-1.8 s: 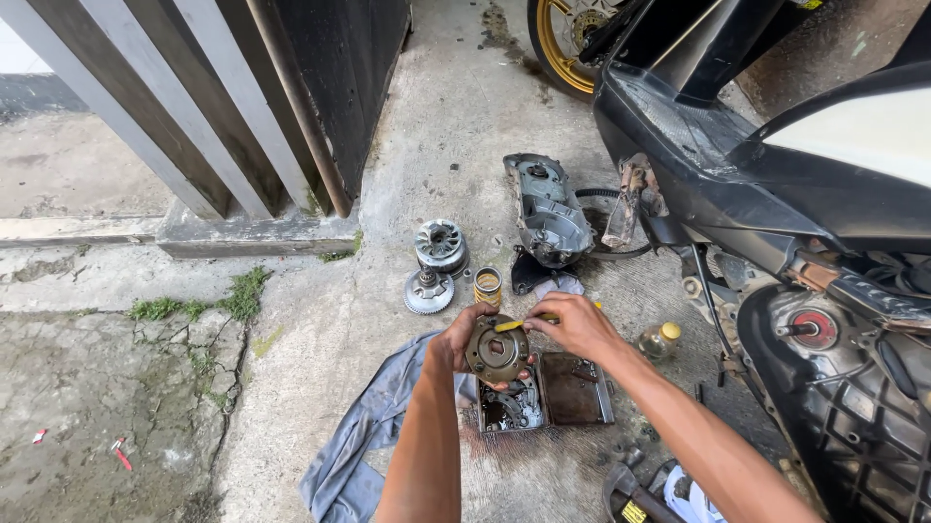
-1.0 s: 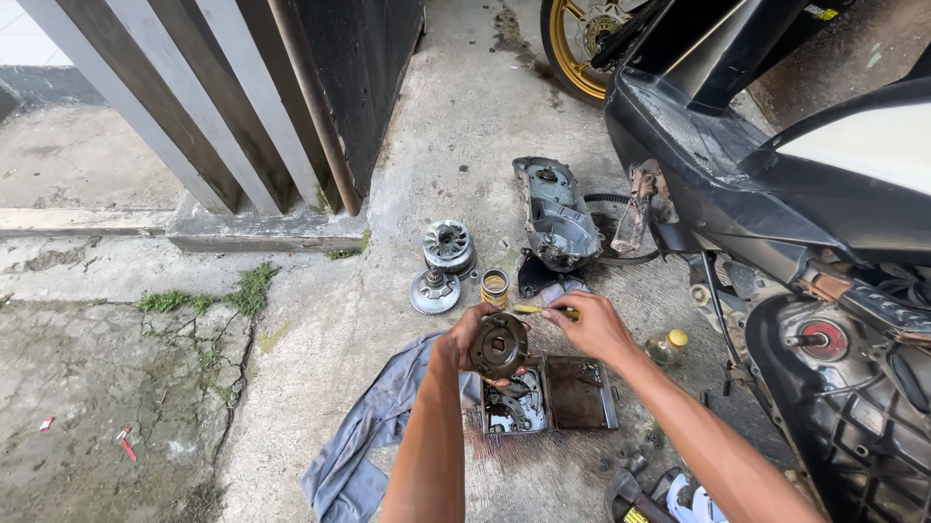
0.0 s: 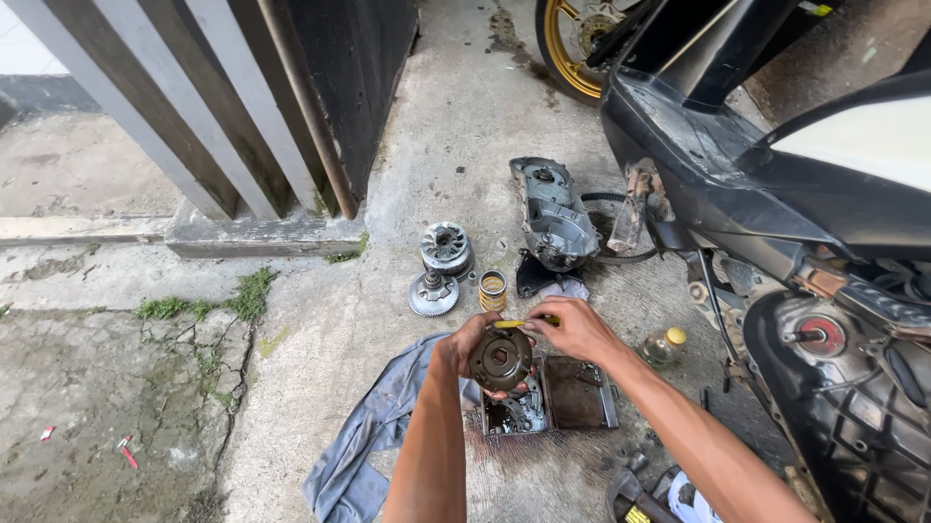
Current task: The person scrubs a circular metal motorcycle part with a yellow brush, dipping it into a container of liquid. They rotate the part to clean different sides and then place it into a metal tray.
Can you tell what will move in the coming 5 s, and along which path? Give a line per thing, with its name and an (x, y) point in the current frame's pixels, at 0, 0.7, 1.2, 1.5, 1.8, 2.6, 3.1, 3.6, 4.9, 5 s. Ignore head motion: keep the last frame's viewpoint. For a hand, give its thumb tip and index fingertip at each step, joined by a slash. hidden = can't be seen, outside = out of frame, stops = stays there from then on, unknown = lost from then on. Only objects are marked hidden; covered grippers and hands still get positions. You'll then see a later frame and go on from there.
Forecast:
round metal clutch plate: (500, 357) (499, 348) (503, 346) (505, 347) (505, 350) (495, 349) (492, 349) (481, 365) (485, 357) (486, 349)
yellow brush: (529, 323) (526, 324) (536, 321) (534, 321) (530, 321) (530, 322) (534, 328) (524, 349) (527, 339) (529, 349)
left hand: (515, 320)/(525, 345) (493, 311)/(503, 324) (496, 307)/(507, 320) (495, 309)/(505, 324) (507, 308)/(520, 330) (503, 306)/(513, 337) (500, 308)/(511, 335) (500, 332)/(501, 356) (495, 318)/(506, 339) (494, 308)/(511, 330)
right hand: (536, 322)/(529, 323) (528, 325)/(523, 325) (534, 322)/(531, 320) (534, 324)/(531, 319) (529, 324)/(525, 320) (536, 325)/(530, 330) (539, 330)/(534, 333) (535, 348)/(527, 350) (539, 341)/(533, 350) (541, 350)/(535, 361)

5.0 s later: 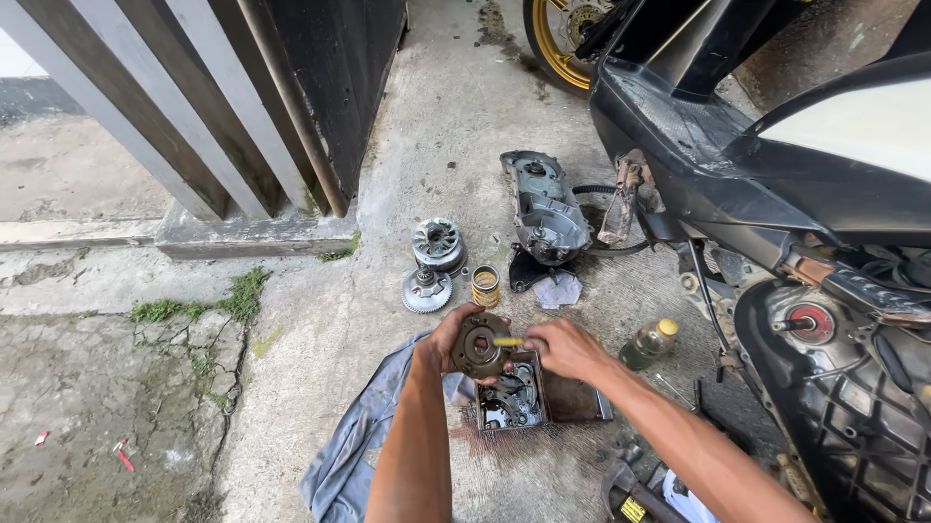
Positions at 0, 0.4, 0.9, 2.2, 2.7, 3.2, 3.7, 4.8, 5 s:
round metal clutch plate: (480, 344) (481, 350) (486, 348) (483, 330) (488, 335) (484, 332) (479, 334) (460, 331) (487, 342)
yellow brush: (524, 343) (532, 354) (533, 350) (509, 356) (503, 336) (505, 358) (519, 348) (536, 381) (559, 368)
left hand: (487, 303)/(505, 324) (491, 311)/(504, 335) (495, 306)/(510, 331) (479, 292)/(502, 295) (487, 294)/(502, 307) (487, 292)/(503, 304) (474, 294)/(496, 302) (441, 291)/(466, 305) (461, 301)/(472, 321)
right hand: (536, 343)/(530, 354) (539, 356)/(538, 367) (539, 352)/(535, 362) (515, 363)/(510, 364) (512, 346)/(504, 348) (519, 365)/(514, 368) (529, 358)/(525, 362) (546, 391)/(544, 389) (535, 354)/(542, 371)

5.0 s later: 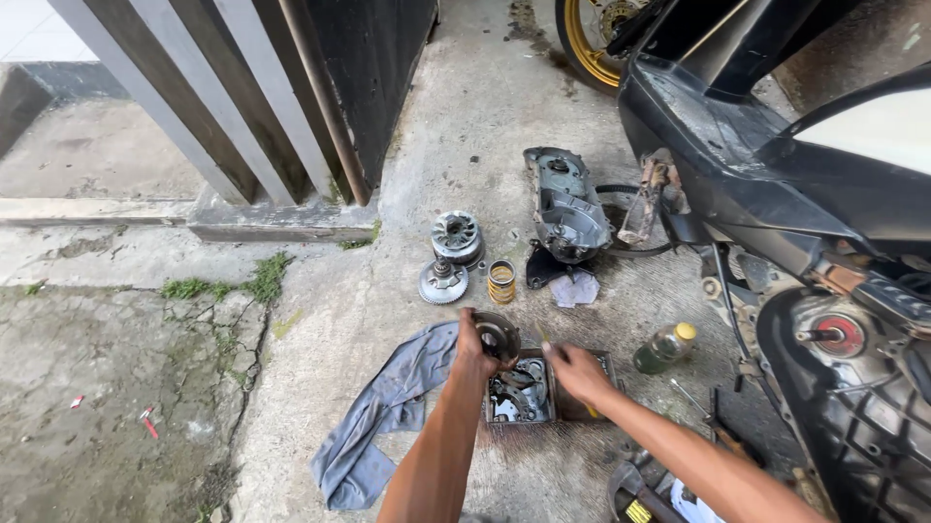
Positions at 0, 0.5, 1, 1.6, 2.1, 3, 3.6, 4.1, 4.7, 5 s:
round metal clutch plate: (496, 340) (505, 369) (464, 376) (474, 384) (486, 388) (482, 372) (465, 360) (476, 365) (465, 369) (464, 370)
yellow brush: (567, 369) (537, 341) (518, 396) (514, 412) (490, 392) (497, 380) (502, 389) (483, 395) (515, 376) (493, 392)
left hand: (472, 298)/(482, 318) (479, 340)/(506, 354) (434, 360)/(464, 357) (439, 355)/(473, 358) (459, 362)/(485, 370) (454, 339)/(489, 344) (434, 346)/(454, 327) (438, 344)/(472, 337) (424, 351)/(461, 340) (424, 353)/(459, 340)
right hand: (544, 354)/(550, 371) (531, 353)/(535, 363) (532, 415)/(530, 403) (523, 425)/(525, 424) (497, 403)/(491, 396) (502, 392)/(498, 386) (511, 402)/(510, 393) (495, 407)/(490, 403) (524, 387)/(520, 380) (503, 403)/(500, 399)

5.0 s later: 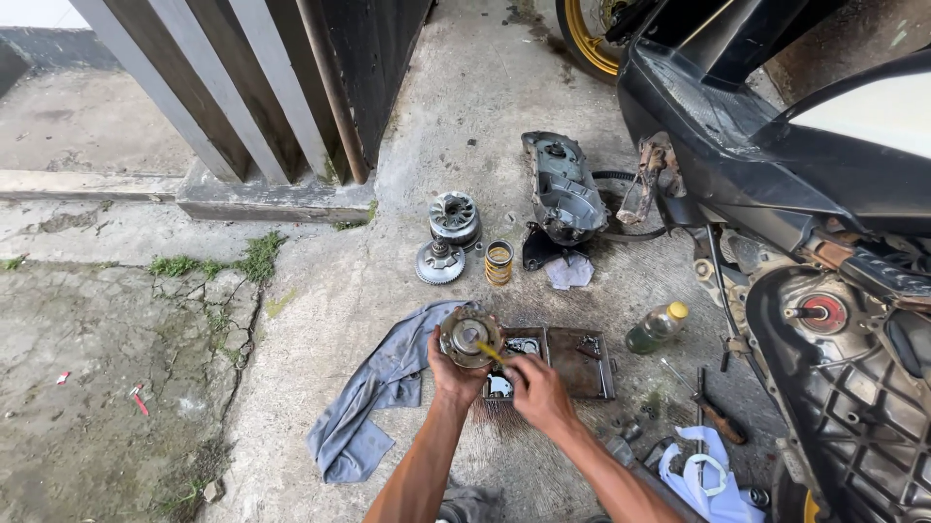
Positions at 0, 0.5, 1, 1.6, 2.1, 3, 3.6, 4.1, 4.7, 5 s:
round metal clutch plate: (470, 337) (488, 347) (486, 346) (488, 351) (490, 348) (485, 343) (486, 336) (467, 323) stops
yellow brush: (498, 359) (507, 342) (491, 346) (487, 353) (487, 354) (482, 367) (481, 359) (500, 353) (492, 359) (510, 344)
left hand: (431, 320)/(465, 309) (451, 325)/(486, 323) (458, 329)/(489, 319) (463, 336)/(487, 319) (456, 333)/(490, 325) (463, 333)/(478, 316) (456, 332)/(482, 313) (442, 322)/(463, 300) (450, 327)/(465, 302) (444, 330)/(464, 307)
right hand: (507, 370)/(504, 366) (512, 357)/(509, 350) (502, 364)/(501, 355) (501, 371)/(497, 360) (498, 372)/(496, 362) (496, 389)/(493, 378) (495, 378)/(491, 368) (522, 367)/(509, 355) (512, 375)/(502, 366) (526, 364)/(519, 350)

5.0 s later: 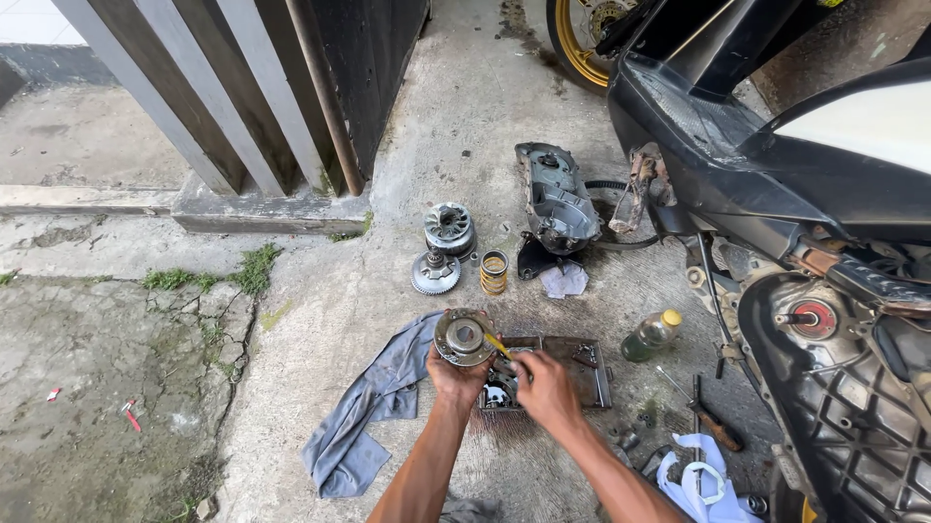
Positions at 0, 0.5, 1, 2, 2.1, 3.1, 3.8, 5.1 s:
round metal clutch plate: (465, 337) (464, 340) (465, 343) (473, 352) (475, 356) (490, 368) stops
left hand: (441, 339)/(461, 317) (440, 341)/(458, 319) (440, 349)/(461, 321) (445, 346)/(477, 333) (450, 344)/(480, 330) (470, 344)/(488, 349) (478, 348)/(501, 355) (469, 350)/(500, 342)
right hand: (523, 373)/(515, 358) (499, 387)/(499, 379) (501, 390)/(499, 384) (514, 375)/(512, 367) (516, 372)/(513, 363) (532, 363)/(525, 360) (517, 372)/(508, 370) (518, 369)/(509, 361)

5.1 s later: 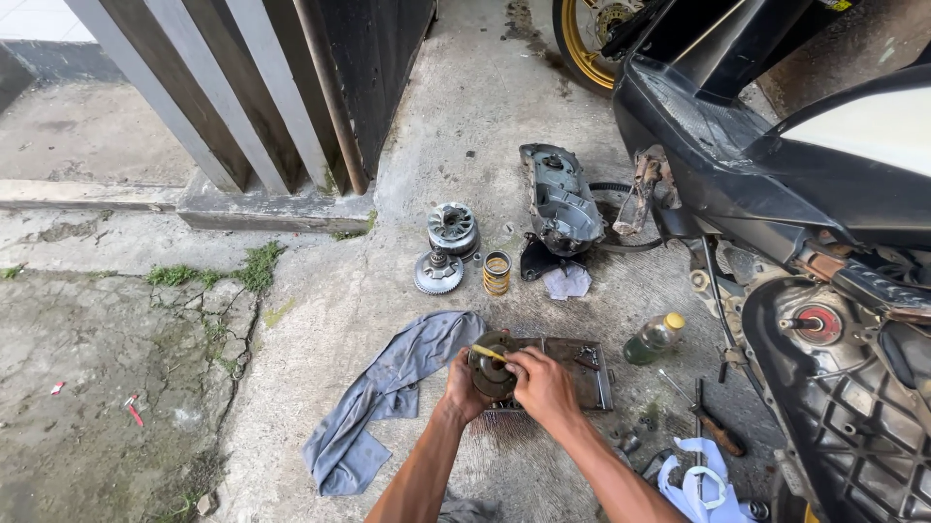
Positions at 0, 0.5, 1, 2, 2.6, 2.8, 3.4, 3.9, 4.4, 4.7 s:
round metal clutch plate: (495, 366) (474, 344) (443, 335) (474, 348) (459, 345) (476, 360) (475, 352) (472, 352) (458, 344) (469, 347)
yellow brush: (498, 356) (493, 372) (522, 371) (507, 352) (499, 369) (510, 355) (508, 355) (508, 362) (496, 367) (503, 358)
left hand: (470, 350)/(501, 341) (448, 337)/(471, 317) (415, 328)/(437, 312) (449, 335)/(471, 328) (435, 344)/(460, 321) (448, 355)/(477, 340) (444, 346)/(476, 330) (443, 341)/(475, 324) (432, 338)/(461, 318) (443, 342)/(470, 319)
right hand: (519, 368)/(510, 360) (521, 379)/(504, 374) (538, 382)/(533, 378) (518, 363)/(514, 360) (503, 383)/(503, 378) (514, 368)/(515, 362) (512, 370)/(516, 365) (511, 376)/(513, 372) (499, 384)/(502, 381) (506, 376)/(508, 372)

